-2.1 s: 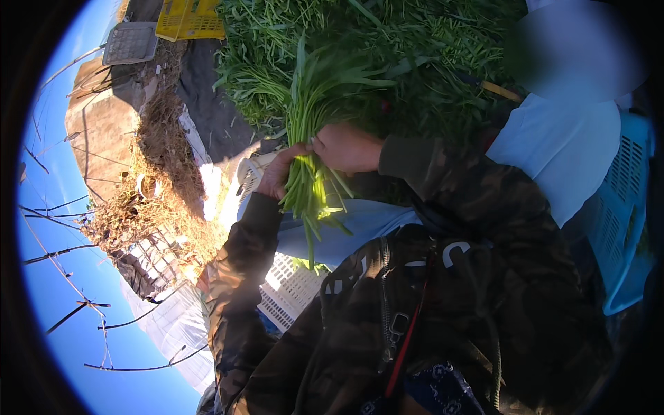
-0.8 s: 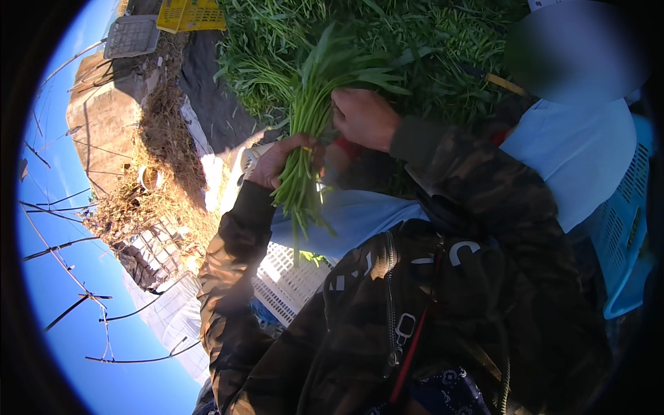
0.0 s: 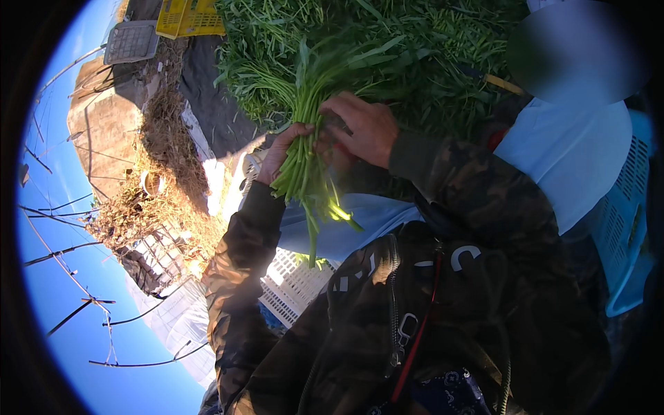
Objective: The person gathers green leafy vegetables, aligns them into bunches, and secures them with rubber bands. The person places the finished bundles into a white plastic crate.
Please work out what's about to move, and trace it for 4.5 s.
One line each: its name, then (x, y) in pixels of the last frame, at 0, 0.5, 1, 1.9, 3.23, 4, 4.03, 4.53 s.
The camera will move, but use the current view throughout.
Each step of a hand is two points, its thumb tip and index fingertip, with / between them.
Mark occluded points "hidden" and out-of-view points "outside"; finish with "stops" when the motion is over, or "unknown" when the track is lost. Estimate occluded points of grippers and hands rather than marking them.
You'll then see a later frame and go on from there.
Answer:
bunch of water spinach: (307, 114) (307, 116) (310, 116) (322, 122) (303, 125) (179, 197) (182, 195) (198, 193)
bunch of water spinach: (261, 77) (261, 77) (261, 77) (261, 77) (261, 77) (261, 77) (261, 77) (238, 97)
left hand: (308, 126)/(323, 124) (307, 125)/(323, 123) (308, 131)/(320, 132) (332, 144)/(338, 148) (314, 113)/(322, 121) (176, 208)/(178, 204) (178, 210)/(180, 206) (191, 208)/(193, 203)
right hand: (334, 128)/(329, 111) (333, 127)/(329, 117) (346, 101)/(345, 98) (336, 106)/(343, 116) (316, 91)/(330, 82) (288, 70)/(294, 73) (289, 78)/(296, 80) (291, 95)/(301, 79)

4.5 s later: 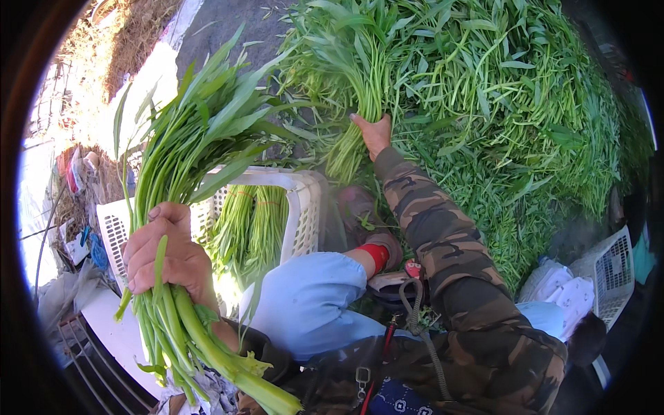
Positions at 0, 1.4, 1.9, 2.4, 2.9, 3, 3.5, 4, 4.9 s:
bunch of water spinach: (166, 202) (196, 240) (433, 328) (486, 310) (489, 291) (489, 284) (443, 257) (475, 269) (462, 261)
bunch of water spinach: (368, 93) (488, 89) (588, 276) (573, 305) (549, 283) (540, 277) (544, 280) (540, 284) (533, 284)
left hand: (133, 231)/(143, 220) (161, 251)/(172, 232) (428, 321)/(452, 324) (493, 326)/(493, 317) (497, 314)/(498, 299) (499, 307)/(500, 292) (454, 267)/(455, 265) (484, 287)/(485, 282) (473, 277)/(472, 277)
right hand: (353, 116)/(373, 112) (474, 118)/(461, 91) (572, 276)/(573, 240) (554, 299)/(570, 272) (528, 281)/(542, 254) (520, 276)/(535, 248) (527, 275)/(534, 251) (529, 272)/(522, 257) (525, 269)/(516, 264)

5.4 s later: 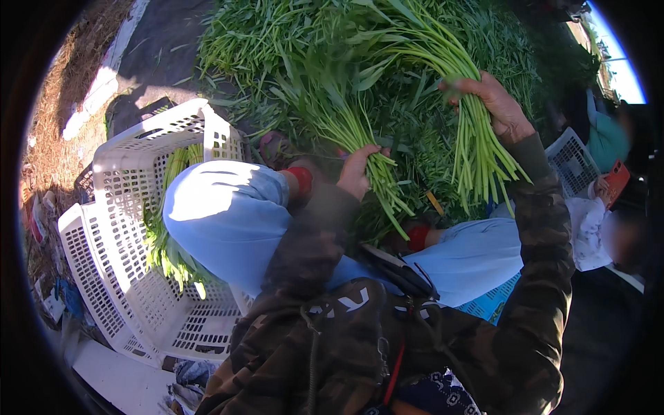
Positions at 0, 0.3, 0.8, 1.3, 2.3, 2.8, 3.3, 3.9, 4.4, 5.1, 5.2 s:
bunch of water spinach: (353, 137) (354, 155) (354, 158) (356, 163) (371, 163) (367, 166) (376, 167) (372, 156) (380, 141) (380, 136) (387, 134)
bunch of water spinach: (461, 75) (419, 18) (366, 142) (366, 148) hidden hidden hidden hidden hidden hidden hidden
left hand: (375, 146)/(378, 145) (381, 170)/(384, 171) (382, 171)/(377, 164) (372, 170)/(370, 167) (382, 177)/(371, 178) (384, 182)/(367, 182) (395, 187)/(372, 182) (394, 179)/(361, 169) (401, 151)/(392, 147) (370, 127)/(383, 135) (383, 127)/(393, 135)
right hand: (457, 80)/(445, 79) (397, 17)/(393, 13) (373, 161)/(368, 155) (366, 163)/(365, 163) (388, 155)/(370, 170) (378, 158)/(368, 168) (380, 163)/(368, 172) (370, 156)/(368, 169) (380, 152)/(382, 152) (377, 140)/(372, 148) (383, 140)/(379, 147)

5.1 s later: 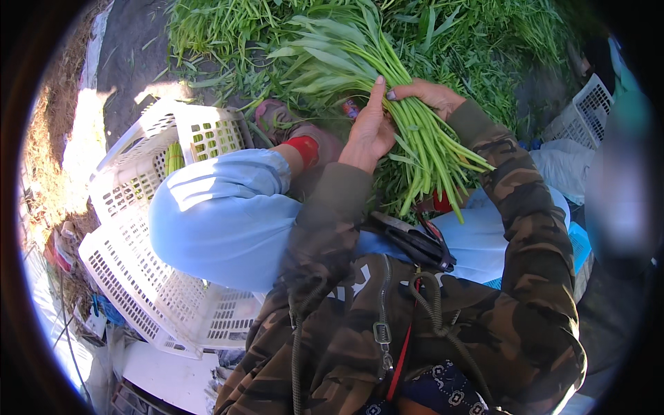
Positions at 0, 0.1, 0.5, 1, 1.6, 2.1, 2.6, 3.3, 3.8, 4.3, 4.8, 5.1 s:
bunch of water spinach: (393, 88) (401, 85) (407, 84) (463, 85) (406, 99) (394, 94) (389, 96) (391, 102) (392, 103) (396, 106) stops
left hand: (378, 78)/(397, 86) (395, 78)/(408, 85) (430, 85)/(414, 87) (482, 99)/(449, 93) (382, 87)/(412, 97) (388, 84)/(408, 88) (406, 95)/(415, 101) (412, 100)/(411, 100) (396, 92)/(405, 94) (391, 94)/(403, 97) (397, 99)/(405, 99) (402, 102)/(406, 100)
right hand: (390, 93)/(385, 102) (397, 92)/(393, 101) (402, 88)/(399, 96) (457, 90)/(433, 91) (398, 113)/(386, 113) (392, 104)/(400, 82) (390, 92)/(399, 84) (393, 93)/(395, 81) (411, 103)/(415, 104) (412, 127)/(413, 122) (418, 122)/(422, 118) (412, 125)/(418, 116)

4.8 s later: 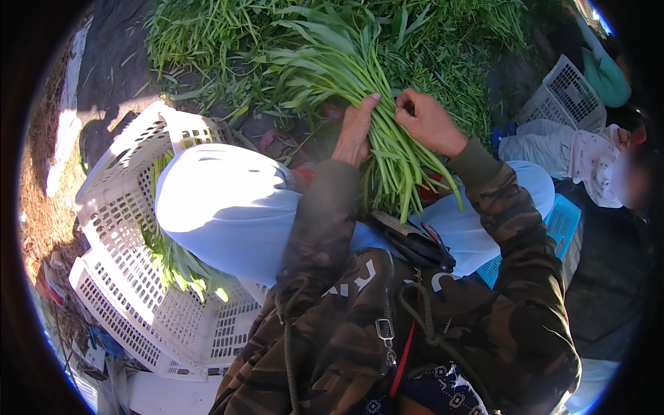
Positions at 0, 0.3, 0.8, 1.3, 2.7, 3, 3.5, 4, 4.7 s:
bunch of water spinach: (376, 102) (373, 103) (359, 100) (354, 101) (350, 101) (348, 95) (350, 85) (362, 82) (353, 92)
single thin leafy stalk: hidden (384, 90) (419, 63) hidden hidden hidden hidden hidden hidden
left hand: (374, 95)/(381, 95) (380, 97)/(382, 95) (368, 96)/(369, 97) (358, 95)/(357, 95) (349, 95)/(367, 95) (351, 94)/(362, 92) (375, 97)/(366, 82) (391, 80)/(373, 64) (374, 96)/(351, 90)
right hand: (398, 113)/(401, 110) (392, 117)/(396, 108) (471, 73)/(464, 73) (396, 157)/(404, 147) (390, 126)/(391, 117) (430, 92)/(434, 76) (367, 66)/(358, 69) (368, 56)/(341, 48) (347, 89)/(343, 97)

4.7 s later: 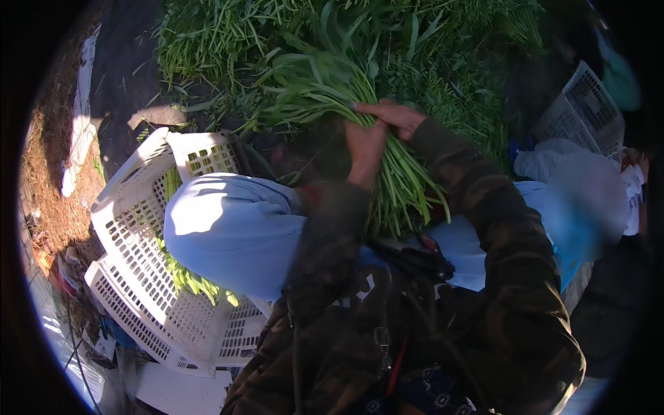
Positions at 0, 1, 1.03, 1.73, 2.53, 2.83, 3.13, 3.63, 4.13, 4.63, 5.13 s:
bunch of water spinach: (363, 109) (371, 123) (371, 123) (372, 122) (381, 124) stops
left hand: (385, 114)/(361, 106) (379, 111)/(374, 119) (376, 110)/(374, 120) (374, 105)/(368, 118) (372, 107)/(385, 119) (383, 115)/(388, 117) (381, 111)/(389, 111) (380, 113)/(387, 113) (376, 118)/(385, 117) stops
right hand: (355, 107)/(353, 114) (377, 147)/(367, 135) (378, 147)/(367, 135) (381, 144)/(370, 136) (387, 136)/(374, 136) (386, 124)/(381, 117) (391, 115)/(396, 103) (392, 131)/(393, 120) (400, 129)/(393, 112) (392, 114)/(392, 116) (386, 112)/(391, 113)

